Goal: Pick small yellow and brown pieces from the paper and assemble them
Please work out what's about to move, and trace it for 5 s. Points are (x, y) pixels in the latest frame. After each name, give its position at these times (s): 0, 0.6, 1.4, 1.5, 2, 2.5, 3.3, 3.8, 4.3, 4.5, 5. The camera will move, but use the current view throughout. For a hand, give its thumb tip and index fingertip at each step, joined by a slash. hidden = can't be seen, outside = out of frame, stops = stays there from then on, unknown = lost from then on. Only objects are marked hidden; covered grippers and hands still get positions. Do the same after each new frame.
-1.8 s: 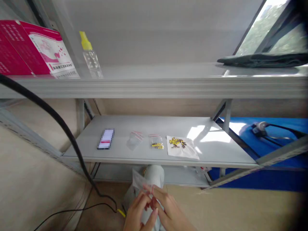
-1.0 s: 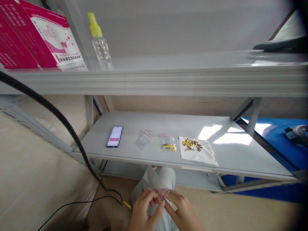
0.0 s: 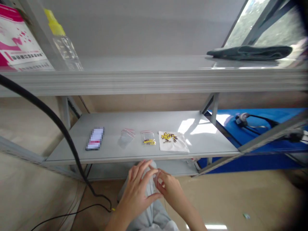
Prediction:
small clear zip bag with red seal: (153, 177) (142, 172) (127, 184) (127, 184) (125, 186) (129, 181) (146, 166) (142, 169) (141, 164) (143, 167) (142, 168)
left hand: (159, 192)/(158, 172) (145, 173)/(146, 165) (136, 179)/(133, 180) (137, 180)/(134, 179) (132, 182)/(131, 181) (135, 178)/(134, 176) (149, 163)/(149, 161) (142, 156)/(143, 156) (150, 163)/(147, 160) (152, 166)/(150, 162) (152, 164)/(150, 161)
right hand: (159, 182)/(149, 176) (161, 160)/(158, 159) (172, 141)/(169, 140) (172, 140)/(170, 139) (173, 136)/(172, 136) (171, 137)/(171, 138) (150, 162)/(147, 163) (174, 139)/(175, 139) (173, 138)/(173, 138) (161, 146)/(160, 144) (164, 140)/(161, 142)

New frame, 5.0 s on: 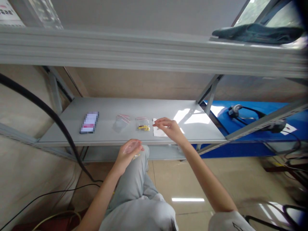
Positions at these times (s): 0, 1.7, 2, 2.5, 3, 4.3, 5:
small clear zip bag with red seal: (133, 150) (138, 153) (138, 151) (126, 146) (125, 147) (134, 147) (131, 150)
left hand: (143, 146)/(141, 144) (144, 153)/(144, 149) (142, 151)/(143, 147) (126, 136)/(127, 136) (126, 137)/(127, 136) (141, 146)/(140, 145) (140, 147)/(139, 146)
right hand: (157, 125)/(153, 127) (142, 149)/(140, 148) (140, 149)/(138, 150) (171, 123)/(168, 122) (166, 124)/(167, 123) (153, 129)/(152, 130) (162, 127)/(164, 125)

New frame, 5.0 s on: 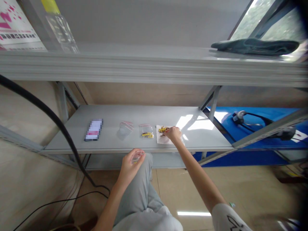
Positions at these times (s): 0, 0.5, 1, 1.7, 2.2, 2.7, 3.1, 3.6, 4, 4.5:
small clear zip bag with red seal: (136, 158) (135, 158) (131, 159) (127, 158) (142, 159) (140, 155) (138, 157) (136, 159) (145, 163) (149, 168)
small brown capsule: hidden hidden hidden hidden hidden hidden hidden (174, 134) (152, 156) hidden
left hand: (145, 155)/(144, 154) (143, 156)/(142, 155) (134, 148)/(134, 149) (122, 147)/(126, 146) (147, 159)/(148, 156) (147, 154)/(145, 153) (145, 156)/(143, 155) (144, 157)/(142, 155) (152, 162)/(152, 159) (153, 169)/(156, 167)
right hand: (166, 134)/(168, 132) (167, 132)/(167, 131) (166, 132)/(168, 131) (167, 132)/(169, 132) (142, 158)/(142, 156) (171, 132)/(168, 131) (177, 131)/(175, 131) (176, 133)/(176, 133) (155, 155)/(154, 154) (151, 164)/(150, 168)

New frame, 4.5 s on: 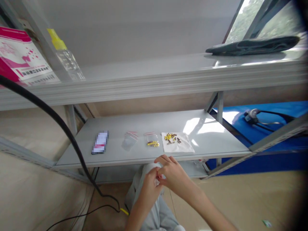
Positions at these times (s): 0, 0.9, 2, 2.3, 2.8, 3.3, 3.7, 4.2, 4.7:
small clear zip bag with red seal: (157, 181) (161, 173) (163, 179) (160, 177) (159, 181) (159, 182) (159, 180) (159, 178) (157, 176)
small brown capsule: hidden hidden (168, 190) (162, 186) (164, 193) (163, 195) (165, 191) hidden hidden
left hand: (161, 182)/(164, 180) (157, 167)/(159, 174) (154, 171)/(157, 173) (153, 168)/(155, 171) (153, 170)/(155, 172) (155, 172)/(157, 174) (153, 170)/(155, 170) (152, 170)/(157, 171) (153, 171)/(156, 173)
right hand: (158, 176)/(158, 181) (163, 173)/(161, 169) (170, 170)/(167, 174) (165, 169)/(163, 171) (162, 169)/(161, 172) (160, 172)/(158, 174) (166, 169)/(160, 171) (167, 168)/(164, 178) (158, 170)/(158, 175)

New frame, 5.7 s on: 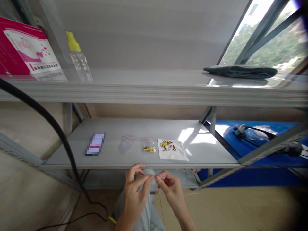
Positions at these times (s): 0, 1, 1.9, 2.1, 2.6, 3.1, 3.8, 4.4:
small clear zip bag with red seal: (154, 184) (147, 145) stops
small clear zip bag with red seal: (127, 144) (127, 144) (127, 147) (143, 177) (138, 197) (145, 186) (144, 191) (143, 191)
left hand: (149, 177)/(154, 177) (129, 165)/(131, 163) (127, 152)/(130, 151) (135, 179)/(139, 183) (131, 195)/(128, 182) (146, 188)/(145, 198) (144, 187)/(143, 198) (142, 183)/(142, 195)
right hand: (156, 176)/(155, 182) (150, 145)/(153, 139) (156, 165)/(154, 163) (149, 171)/(146, 168) (142, 196)/(139, 192) (145, 188)/(143, 184) (144, 190)/(142, 191) (143, 190)/(143, 192)

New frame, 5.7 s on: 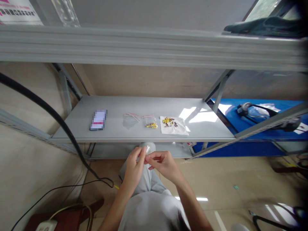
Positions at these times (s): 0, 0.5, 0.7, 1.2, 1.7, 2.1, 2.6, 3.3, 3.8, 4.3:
small clear zip bag with red seal: (146, 155) (148, 155) (149, 155) (149, 156) (146, 155) (146, 152) (148, 154) (151, 153) (159, 155) (155, 157)
left hand: (146, 149)/(145, 158) (148, 150)/(150, 158) (149, 151)/(150, 159) (150, 153)/(149, 163) (147, 151)/(148, 160) (147, 153)/(149, 153) (148, 153)/(150, 157) (149, 153)/(150, 159) (156, 164)/(161, 149) (150, 158)/(157, 150)
right hand: (146, 157)/(143, 161) (151, 154)/(147, 157) (150, 154)/(147, 156) (148, 158)/(147, 160) (149, 157)/(148, 158) (151, 157)/(148, 153) (151, 156)/(147, 156) (155, 154)/(149, 152) (159, 159)/(153, 158) (155, 160)/(149, 159)

